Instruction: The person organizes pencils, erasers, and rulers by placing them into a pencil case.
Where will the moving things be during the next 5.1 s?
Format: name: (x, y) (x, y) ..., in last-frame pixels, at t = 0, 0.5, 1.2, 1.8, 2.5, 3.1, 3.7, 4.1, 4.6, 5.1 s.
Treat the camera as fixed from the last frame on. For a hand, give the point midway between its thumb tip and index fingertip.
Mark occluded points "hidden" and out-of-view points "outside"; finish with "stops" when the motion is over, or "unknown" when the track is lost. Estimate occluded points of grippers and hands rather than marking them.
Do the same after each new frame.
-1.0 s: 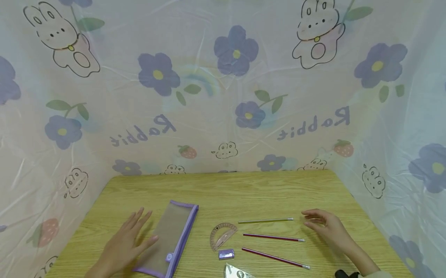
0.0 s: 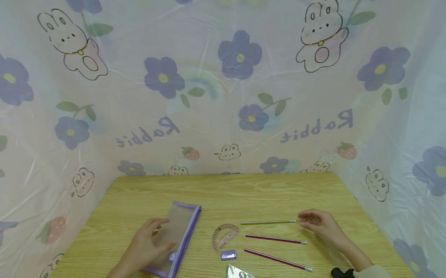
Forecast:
left hand: (174, 233) (182, 234) (188, 232) (190, 233) (191, 235) stops
right hand: (304, 221) (301, 221) (295, 221) (292, 222) (290, 223) (290, 223) (290, 222) (290, 221) (292, 223) (293, 222)

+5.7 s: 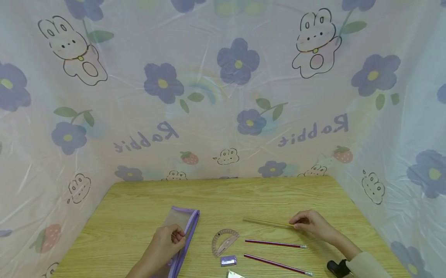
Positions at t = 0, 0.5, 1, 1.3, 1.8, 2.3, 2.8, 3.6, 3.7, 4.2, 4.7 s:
yellow pencil: (271, 223) (271, 222) (267, 222) (264, 224) (259, 225) (252, 228) (244, 229) (230, 231) (227, 230) (221, 225) (217, 222)
right hand: (295, 226) (296, 227) (293, 228) (290, 230) (283, 231) (277, 233) (269, 235) (255, 236) (252, 236) (246, 232) (241, 231)

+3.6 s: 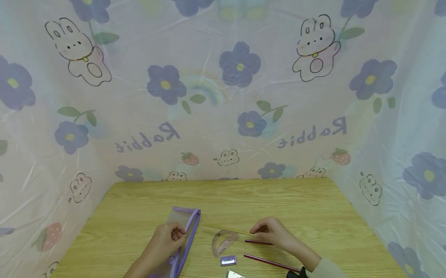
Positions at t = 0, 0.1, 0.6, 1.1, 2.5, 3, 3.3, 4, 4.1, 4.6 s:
yellow pencil: (230, 231) (228, 230) (221, 226) (217, 222) (203, 220) (201, 219) (200, 219) (197, 220) stops
right hand: (254, 236) (252, 236) (246, 232) (241, 231) (223, 229) (220, 229) (218, 229) (213, 230) (213, 230) (209, 232)

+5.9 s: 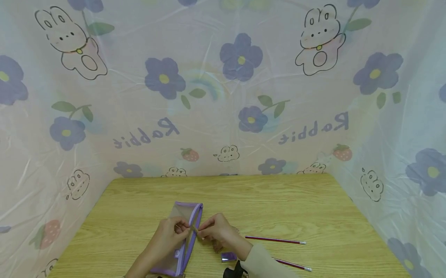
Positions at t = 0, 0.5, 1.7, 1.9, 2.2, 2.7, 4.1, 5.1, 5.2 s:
right hand: (199, 235) (195, 238) (189, 239) (191, 239) (192, 237) (198, 234) (216, 228) (232, 231) (235, 232)

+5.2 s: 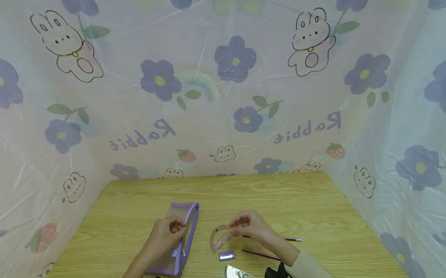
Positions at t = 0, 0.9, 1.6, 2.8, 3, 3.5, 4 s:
right hand: (232, 231) (256, 234) (276, 239) (301, 253) (302, 255) (303, 263) (303, 265)

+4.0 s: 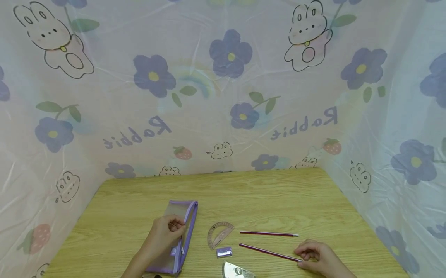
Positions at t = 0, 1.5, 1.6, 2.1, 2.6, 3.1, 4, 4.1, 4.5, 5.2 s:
red striped pencil: (273, 254) (273, 253) (273, 253) (273, 252) (274, 252) (274, 251) (273, 249) (273, 248) (269, 243) (258, 238)
right hand: (300, 260) (298, 262) (298, 262) (297, 261) (298, 261) (300, 259) (300, 258) (299, 257) (295, 254) (282, 248)

